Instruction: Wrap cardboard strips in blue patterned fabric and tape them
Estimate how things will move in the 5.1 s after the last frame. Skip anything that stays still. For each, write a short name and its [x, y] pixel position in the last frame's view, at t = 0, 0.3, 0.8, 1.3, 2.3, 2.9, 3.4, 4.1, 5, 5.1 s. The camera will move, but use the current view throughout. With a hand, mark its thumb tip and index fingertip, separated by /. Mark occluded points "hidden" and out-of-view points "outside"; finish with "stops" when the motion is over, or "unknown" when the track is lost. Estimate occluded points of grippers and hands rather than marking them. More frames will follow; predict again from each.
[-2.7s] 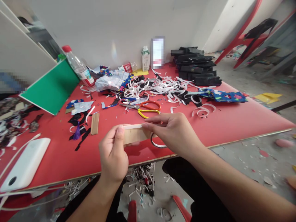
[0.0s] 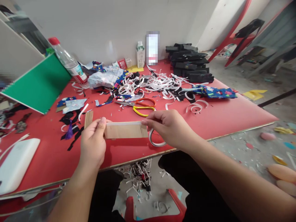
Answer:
tan and brown cardboard strip: [126, 130] [126, 131] [128, 129] [136, 133] [133, 138] [128, 143] [130, 140] [131, 144] [131, 140] [130, 137]
thin roll of white tape: [158, 137] [159, 136] [162, 132] [152, 130] [151, 133] [145, 148] [149, 133] [152, 141] [150, 144] [152, 140]
left hand: [105, 116]/[109, 122] [103, 117]/[107, 123] [108, 120]/[110, 126] [132, 132]/[137, 127] [131, 133]/[133, 138] [136, 143]/[132, 143] [132, 136]/[130, 129] [147, 146]/[131, 130] [122, 131]/[126, 134] [117, 128]/[121, 131]
right hand: [142, 120]/[146, 129] [142, 120]/[143, 127] [145, 117]/[147, 124] [138, 129]/[137, 129] [138, 132]/[139, 133] [132, 134]/[136, 140] [130, 133]/[130, 132] [129, 135]/[140, 135] [131, 131]/[134, 134] [135, 127]/[136, 131]

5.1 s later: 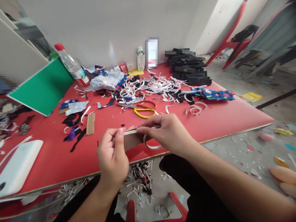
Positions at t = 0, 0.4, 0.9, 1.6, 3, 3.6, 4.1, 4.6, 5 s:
tan and brown cardboard strip: [132, 138] [132, 137] [131, 137] [126, 134] [131, 141] [138, 144] [124, 146] [117, 129] [132, 121]
thin roll of white tape: [153, 141] [161, 136] [160, 135] [165, 133] [154, 131] [150, 136] [147, 141] [151, 133] [155, 136]
left hand: [120, 129]/[124, 132] [110, 129]/[116, 130] [108, 128]/[114, 131] [97, 124]/[103, 127] [137, 141]/[142, 133] [135, 143]/[141, 150] [119, 124]/[124, 129] [100, 119]/[102, 126] [120, 123]/[118, 119]
right hand: [137, 128]/[138, 132] [141, 124]/[149, 127] [142, 121]/[151, 120] [146, 122]/[153, 123] [143, 132]/[144, 127] [146, 134]/[142, 138] [149, 135]/[139, 139] [145, 124]/[144, 113] [141, 128]/[143, 127]

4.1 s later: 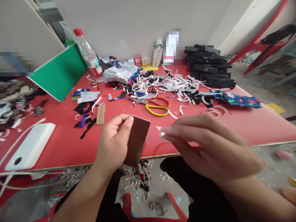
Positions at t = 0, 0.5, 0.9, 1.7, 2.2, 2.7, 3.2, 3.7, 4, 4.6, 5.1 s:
tan and brown cardboard strip: [137, 139] [131, 121] [147, 115] [153, 136] [154, 137] [154, 139] [151, 131] [153, 132] [153, 131] [147, 121] [137, 125]
thin roll of white tape: [167, 137] [169, 130] [173, 134] [170, 145] [168, 145] [168, 146] [182, 134] [182, 134] [183, 130] [181, 128] [179, 140]
left hand: [135, 117]/[138, 123] [116, 108]/[116, 116] [135, 116]/[132, 112] [155, 129]/[155, 120] [158, 133]/[160, 121] [156, 130]/[161, 121] [139, 123]/[143, 121] [143, 127]/[147, 122] [139, 127]/[143, 123] [129, 120]/[123, 109] [153, 137]/[160, 118]
right hand: [169, 131]/[160, 134] [164, 119]/[164, 107] [158, 123]/[160, 122] [152, 130]/[151, 132] [152, 129]/[150, 130] [151, 128]/[150, 132] [161, 121]/[167, 126] [160, 118]/[167, 125] [161, 116]/[173, 118] [168, 112]/[169, 119] [161, 127]/[159, 131]

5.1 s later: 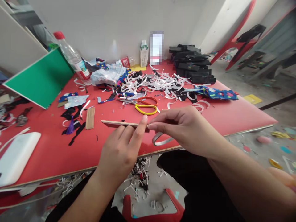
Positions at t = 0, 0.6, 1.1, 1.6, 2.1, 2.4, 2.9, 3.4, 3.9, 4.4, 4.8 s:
tan and brown cardboard strip: [124, 126] [139, 134] [147, 143] [147, 136] [147, 138] [144, 135] [142, 139] [141, 134] [140, 140] [133, 134] [132, 134]
thin roll of white tape: [162, 138] [168, 143] [167, 144] [171, 137] [171, 136] [176, 130] [180, 126] [180, 123] [180, 126] [170, 134] [167, 139]
left hand: [142, 136]/[145, 117] [144, 143]/[148, 123] [144, 153]/[146, 128] [144, 150]/[143, 124] [141, 152]/[142, 126] [132, 149]/[132, 125] [126, 152]/[125, 128] [127, 147]/[123, 124] [123, 150]/[119, 131] [111, 122]/[117, 129] [113, 120]/[113, 121]
right hand: [145, 126]/[145, 130] [144, 131]/[151, 134] [140, 134]/[147, 138] [148, 127]/[153, 128] [145, 124]/[153, 122] [151, 118]/[154, 114] [157, 114]/[161, 116] [161, 112]/[162, 113] [160, 113]/[162, 115] [153, 123]/[153, 125] [153, 129]/[153, 127]

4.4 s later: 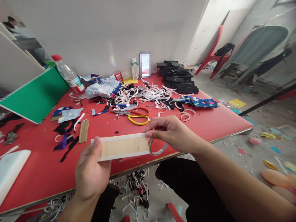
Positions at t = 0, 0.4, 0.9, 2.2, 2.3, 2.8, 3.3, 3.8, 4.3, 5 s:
tan and brown cardboard strip: [123, 147] [123, 147] [128, 141] [129, 140] [128, 140] [115, 130] [134, 132] [134, 133] [126, 129] [123, 131]
thin roll of white tape: [158, 144] [154, 149] [151, 140] [142, 129] [142, 129] [140, 147] [145, 150] [146, 149] [157, 145] [157, 138]
left hand: [103, 136]/[109, 142] [105, 133]/[105, 135] [116, 136]/[114, 134] [127, 141]/[133, 141] [122, 137]/[128, 137] [110, 126]/[108, 129] [137, 136]/[137, 134] [134, 137]/[140, 130] [109, 126]/[115, 129] [102, 128]/[109, 127]
right hand: [142, 134]/[144, 136] [141, 141]/[143, 138] [141, 132]/[140, 136] [140, 138]/[134, 140] [139, 144]/[132, 147] [132, 140]/[134, 124] [132, 135]/[135, 116] [133, 138]/[131, 117] [140, 130]/[144, 134] [141, 127]/[148, 132]

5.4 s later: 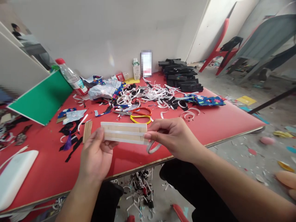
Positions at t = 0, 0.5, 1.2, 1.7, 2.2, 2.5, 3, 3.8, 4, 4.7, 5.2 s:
tan and brown cardboard strip: [124, 133] [136, 141] [131, 143] [130, 140] [130, 144] [127, 139] [113, 141] [107, 143] [105, 142] [97, 138] [129, 123]
thin roll of white tape: [155, 144] [154, 145] [149, 148] [161, 139] [160, 140] [157, 137] [147, 149] [151, 139] [150, 139] [151, 133] [158, 119]
left hand: [105, 126]/[106, 126] [138, 147]/[140, 126] [136, 156]/[127, 132] [134, 152]/[121, 132] [137, 158]/[117, 138] [122, 146]/[113, 130] [123, 134]/[116, 128] [131, 135]/[123, 130] [131, 134]/[122, 130] [119, 133]/[117, 132] [140, 148]/[133, 138]
right hand: [140, 133]/[147, 138] [137, 146]/[136, 150] [135, 144]/[136, 145] [142, 133]/[150, 136] [141, 132]/[150, 135] [141, 131]/[150, 134] [133, 140]/[141, 149] [136, 135]/[137, 135] [135, 135]/[136, 136] [151, 117]/[151, 97] [153, 110]/[147, 97]

